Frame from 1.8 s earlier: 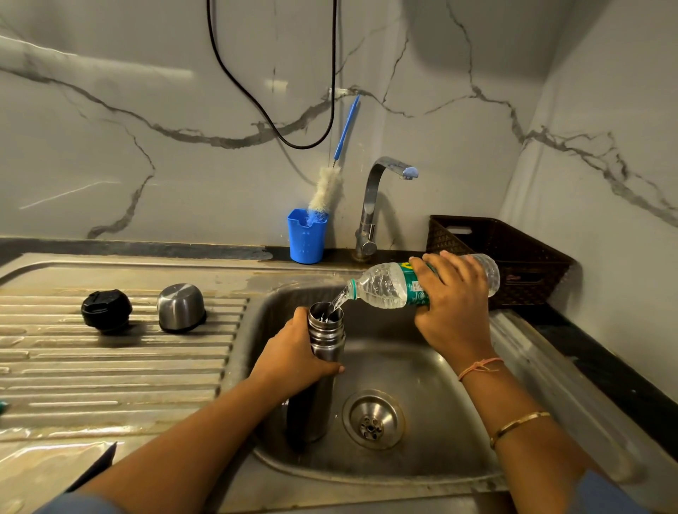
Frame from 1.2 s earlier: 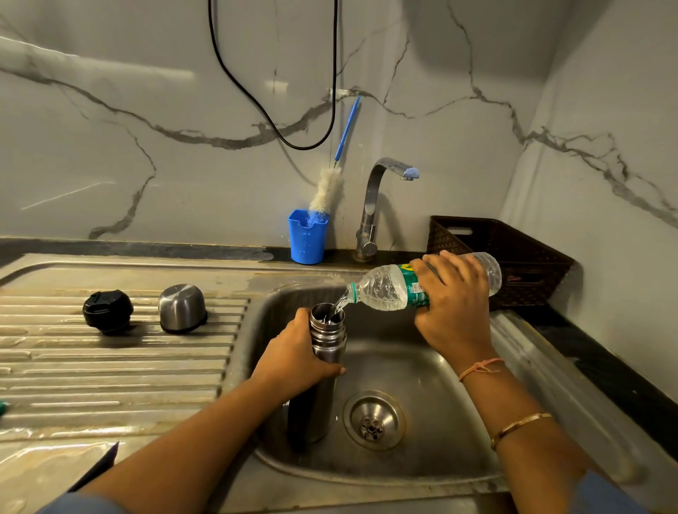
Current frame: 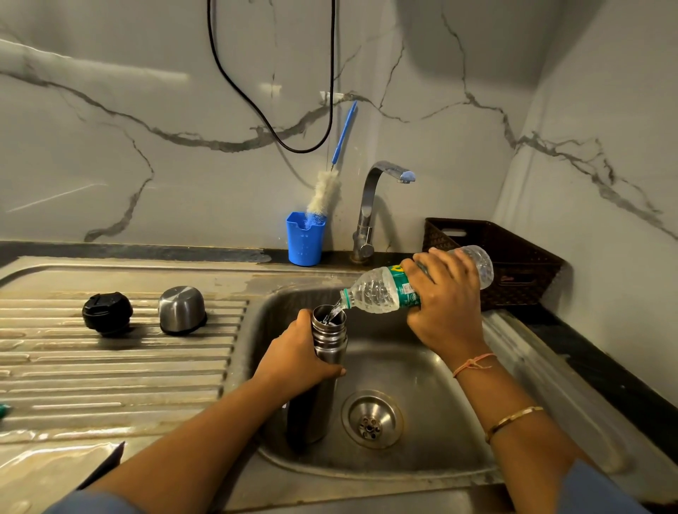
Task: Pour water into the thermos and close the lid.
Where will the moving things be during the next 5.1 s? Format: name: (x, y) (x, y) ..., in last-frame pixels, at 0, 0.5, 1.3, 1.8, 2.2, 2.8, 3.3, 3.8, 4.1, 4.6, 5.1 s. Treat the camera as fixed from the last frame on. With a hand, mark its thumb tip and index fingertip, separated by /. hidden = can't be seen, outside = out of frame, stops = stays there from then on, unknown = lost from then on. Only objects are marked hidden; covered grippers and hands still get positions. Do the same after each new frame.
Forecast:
clear plastic water bottle with green label: (415, 282) (412, 282) (381, 246) (376, 238) (390, 260) (424, 281) (394, 293) (391, 296) (373, 307) (355, 321) (325, 337)
stainless steel thermos body: (317, 380) (316, 381) (315, 382) (314, 382) (313, 380) (282, 272) (239, 231) (238, 231) (233, 226) stops
left hand: (348, 369)/(322, 321) (348, 369)/(322, 323) (348, 369)/(322, 326) (348, 367)/(321, 322) (345, 362)/(315, 318) (311, 236)/(271, 203) (265, 203)/(227, 172) (266, 217)/(216, 171) (215, 222)/(185, 187) (60, 377)/(51, 346) (190, 307)/(202, 294)
right hand: (418, 301)/(411, 262) (413, 298)/(405, 261) (393, 255)/(363, 232) (389, 243)/(361, 223) (409, 285)/(379, 242) (408, 296)/(442, 269) (377, 306)/(409, 272) (373, 308)/(403, 275) (354, 321)/(383, 287) (336, 337)/(366, 303) (306, 358)/(322, 311)

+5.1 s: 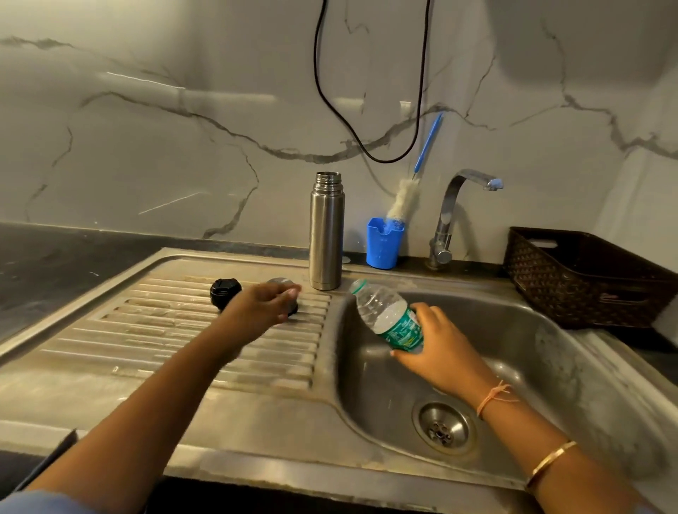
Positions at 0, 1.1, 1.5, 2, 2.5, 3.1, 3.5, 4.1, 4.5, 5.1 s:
clear plastic water bottle with green label: (406, 333) (397, 317) (409, 311) (408, 312) (405, 313) (400, 326) (407, 331) (381, 288) (225, 268) (180, 228)
green bottle cap: hidden (349, 248) (375, 243) (373, 246) (361, 256) hidden hidden (376, 214) (244, 203) (171, 178)
left hand: (295, 292)/(303, 284) (358, 249)/(359, 249) (364, 249)/(368, 235) (367, 234)/(380, 237) (376, 239)/(383, 244) (387, 256)/(395, 251) (385, 255)/(396, 259) (398, 348)/(381, 295) (223, 329)/(215, 292) (198, 262)/(167, 251)
right hand: (388, 349)/(403, 309) (377, 330)/(391, 304) (386, 320)/(401, 292) (384, 324)/(397, 299) (386, 328)/(406, 290) (378, 342)/(384, 310) (383, 343)/(393, 311) (367, 286)/(376, 272) (303, 313)/(319, 303) (272, 344)/(313, 314)

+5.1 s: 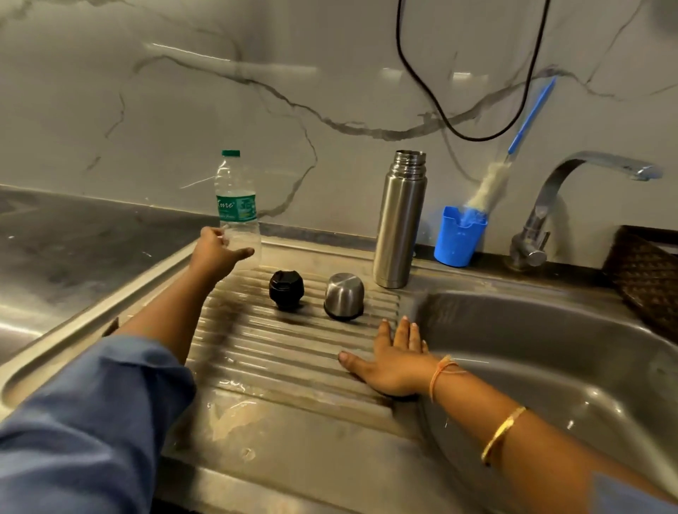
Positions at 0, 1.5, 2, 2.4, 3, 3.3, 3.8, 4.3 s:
clear plastic water bottle with green label: (237, 211) (253, 211) stops
stainless steel thermos body: (399, 220) (399, 220) (399, 220) (399, 221) (420, 228) (490, 265) (544, 373) (538, 394)
black thermos stopper: (286, 288) (286, 288) (286, 288) (286, 288) (286, 288) (292, 284) (375, 287) (501, 256)
green bottle cap: (231, 154) (246, 158) stops
left hand: (254, 250)/(221, 235) (240, 259)/(218, 227) (289, 285)/(273, 242) (260, 292)/(243, 255) (298, 298)/(288, 254) (300, 294)/(282, 262) (395, 298)/(365, 269) (507, 251)/(486, 232)
right hand: (341, 354)/(382, 319) (343, 357)/(379, 318) (394, 274)/(420, 258) (387, 200)/(437, 178) (402, 206)/(432, 194) (464, 236)/(502, 211) (496, 337)/(533, 312) (487, 358)/(518, 327)

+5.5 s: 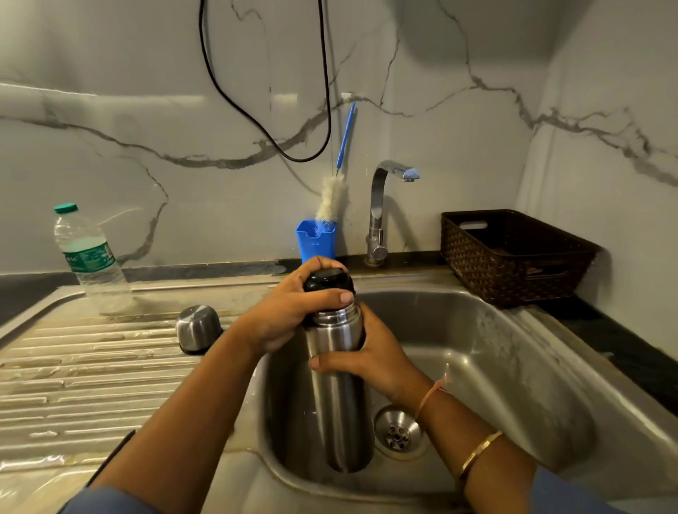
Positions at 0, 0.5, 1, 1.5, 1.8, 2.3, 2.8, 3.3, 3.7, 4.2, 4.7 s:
stainless steel thermos body: (340, 384) (357, 364) (365, 364) (355, 382) (368, 361) (359, 366) (359, 371) (354, 382) (373, 369) (353, 389) (368, 372)
black thermos stopper: (329, 284) (356, 271) (336, 274) (341, 278) (344, 272) (348, 266) (349, 268) (338, 274) (346, 275) (333, 279) (342, 279)
left hand: (356, 305)/(349, 270) (378, 277)/(366, 253) (370, 259)/(340, 247) (374, 299)/(358, 264) (379, 266)/(341, 245) (373, 274)/(349, 242) (364, 285)/(335, 235) (369, 302)/(362, 246) (383, 275)/(351, 249) (370, 303)/(365, 264) (374, 282)/(358, 263)
right hand: (308, 364)/(323, 309) (322, 351)/(345, 295) (313, 342)/(344, 299) (328, 367)/(326, 302) (322, 335)/(357, 276) (314, 328)/(351, 284) (315, 331)/(345, 287) (318, 356)/(330, 287) (324, 338)/(358, 282) (317, 361)/(329, 296) (321, 346)/(353, 288)

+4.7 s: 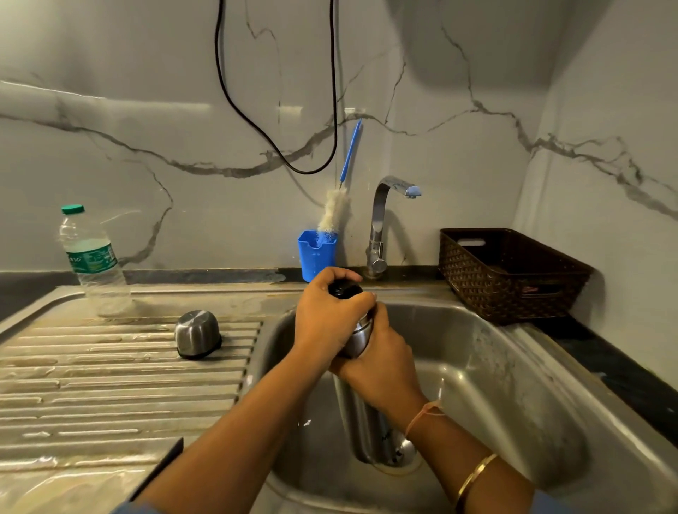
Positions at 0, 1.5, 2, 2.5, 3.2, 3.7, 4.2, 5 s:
stainless steel thermos body: (366, 384) (371, 397) (364, 408) (372, 404) (380, 394) (375, 398) (357, 399) (366, 391)
black thermos stopper: (345, 290) (355, 309) (341, 319) (352, 314) (366, 306) hidden hidden hidden
steel thermos cup lid: (197, 333) (197, 333) (204, 329) (292, 305) (322, 305) (352, 316) (351, 303) (356, 303)
left hand: (374, 294)/(359, 275) (296, 325)/(292, 283) (232, 333)/(174, 298) (315, 319)/(287, 279) (336, 313)/(307, 270) (359, 316)/(350, 286) (350, 320)/(331, 260) (354, 320)/(356, 264)
right hand: (320, 355)/(354, 300) (332, 358)/(360, 324) (323, 373)/(349, 336) (331, 367)/(358, 330) (341, 355)/(372, 322) (330, 363)/(358, 326) (322, 359)/(344, 307) (324, 354)/(352, 304)

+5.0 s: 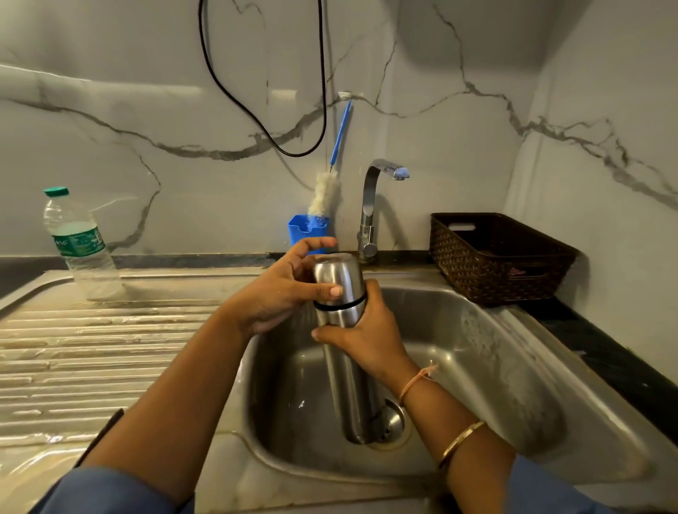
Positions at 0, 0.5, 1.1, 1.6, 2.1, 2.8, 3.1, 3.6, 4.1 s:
stainless steel thermos body: (352, 369) (359, 363) (362, 374) (369, 367) (345, 368) (317, 287) (328, 283) (310, 284) (350, 278)
steel thermos cup lid: (339, 281) (351, 273) (353, 281) (360, 274) (340, 274) (227, 253) (253, 223) (219, 262) (274, 218)
left hand: (340, 300)/(342, 245) (365, 283)/(324, 233) (348, 295)/(316, 249) (392, 298)/(359, 245) (372, 289)/(349, 245) (251, 225)/(231, 235) (279, 213)/(245, 208) (243, 227)/(239, 240) (301, 200)/(259, 200)
right hand: (311, 334)/(339, 285) (322, 318)/(354, 276) (325, 325)/(357, 289) (328, 305)/(360, 284) (316, 330)/(333, 278) (378, 278)/(367, 287) (377, 295)/(348, 318) (358, 286)/(375, 245) (408, 283)/(393, 289)

